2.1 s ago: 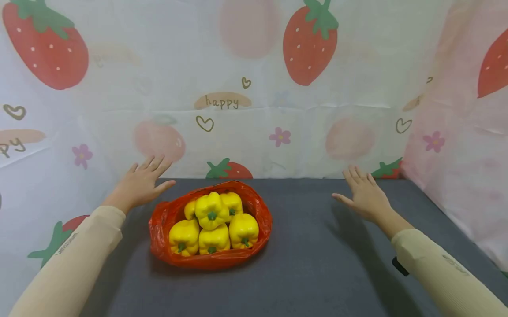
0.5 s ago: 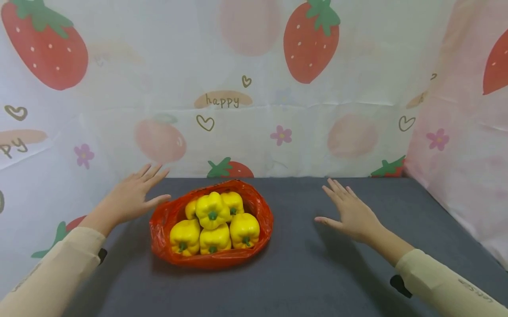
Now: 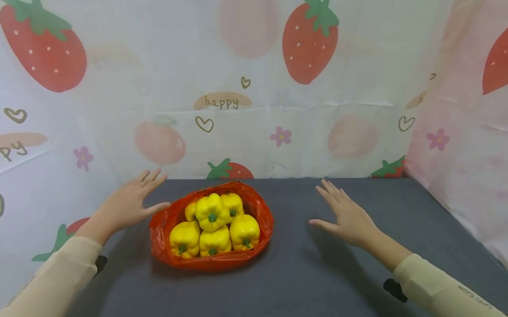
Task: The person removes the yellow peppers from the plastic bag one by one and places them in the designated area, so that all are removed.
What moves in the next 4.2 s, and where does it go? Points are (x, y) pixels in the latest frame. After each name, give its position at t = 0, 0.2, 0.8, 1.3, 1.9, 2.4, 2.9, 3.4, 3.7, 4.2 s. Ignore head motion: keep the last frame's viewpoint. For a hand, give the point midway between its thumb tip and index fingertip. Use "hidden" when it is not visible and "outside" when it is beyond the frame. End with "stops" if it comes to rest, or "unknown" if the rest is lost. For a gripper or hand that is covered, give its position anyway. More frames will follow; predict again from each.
left hand: (172, 190) (172, 193) (164, 199) (162, 201) (161, 204) (163, 208) (164, 211) stops
right hand: (307, 202) (304, 201) (289, 204) (277, 204) (265, 208) (258, 213) (249, 213) (236, 208) (230, 202) (222, 199)

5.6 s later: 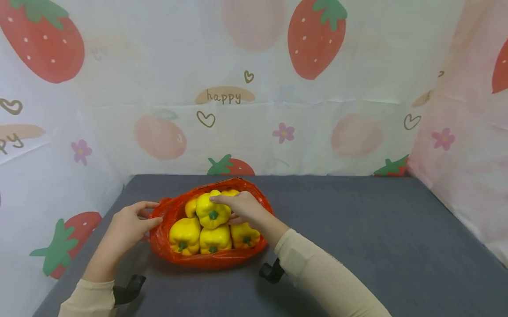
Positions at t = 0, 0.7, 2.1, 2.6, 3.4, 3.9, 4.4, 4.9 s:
yellow bell pepper: (213, 210) (214, 207) (228, 197) (243, 193) (260, 194) (272, 195) (283, 196) (290, 195)
right hand: (220, 196) (222, 195) (235, 186) (248, 185) (262, 186) (272, 187) (283, 188) (291, 187)

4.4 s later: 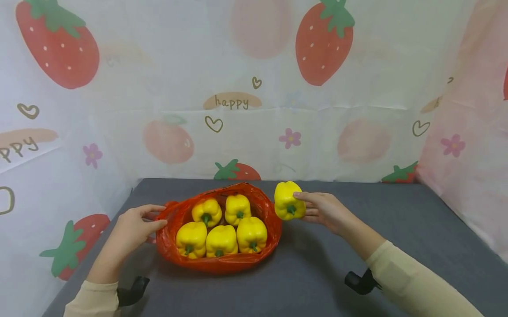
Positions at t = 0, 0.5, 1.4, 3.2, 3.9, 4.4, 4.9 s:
yellow bell pepper: (290, 201) (297, 200) (307, 203) (307, 212) stops
right hand: (290, 193) (298, 192) (307, 195) (306, 204) (310, 204) (312, 203) (314, 201)

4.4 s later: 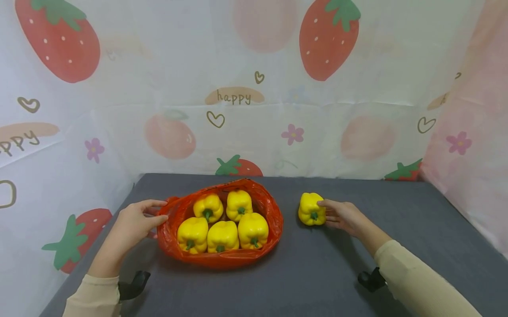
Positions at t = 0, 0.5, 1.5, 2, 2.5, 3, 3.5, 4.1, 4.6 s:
right hand: (314, 200) (316, 199) (319, 189) (313, 188) (296, 194) (282, 196) (273, 199) (257, 203) (254, 209)

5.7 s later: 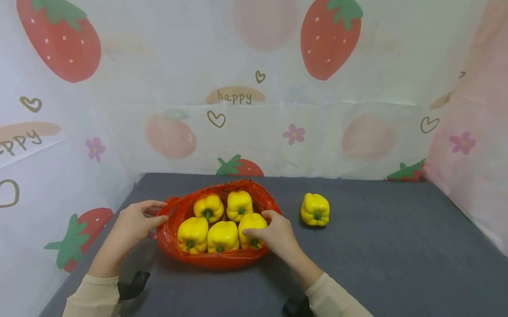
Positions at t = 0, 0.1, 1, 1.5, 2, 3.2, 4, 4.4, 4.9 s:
yellow bell pepper: (253, 231) (253, 231) (253, 229) (255, 226) (257, 222) (283, 222) (307, 222) (321, 217) (336, 209)
right hand: (250, 218) (250, 218) (251, 216) (253, 212) (254, 208) (280, 208) (304, 207) (317, 203) (331, 195)

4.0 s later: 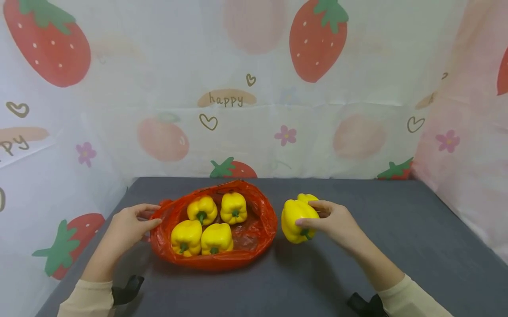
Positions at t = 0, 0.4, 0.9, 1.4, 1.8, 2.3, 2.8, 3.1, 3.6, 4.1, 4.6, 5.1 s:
yellow bell pepper: (299, 221) (313, 215) (327, 207) (340, 207) (348, 208) (352, 207) (351, 208) (350, 208) stops
right hand: (296, 206) (309, 203) (323, 194) (334, 195) (343, 195) (347, 195) (344, 196) stops

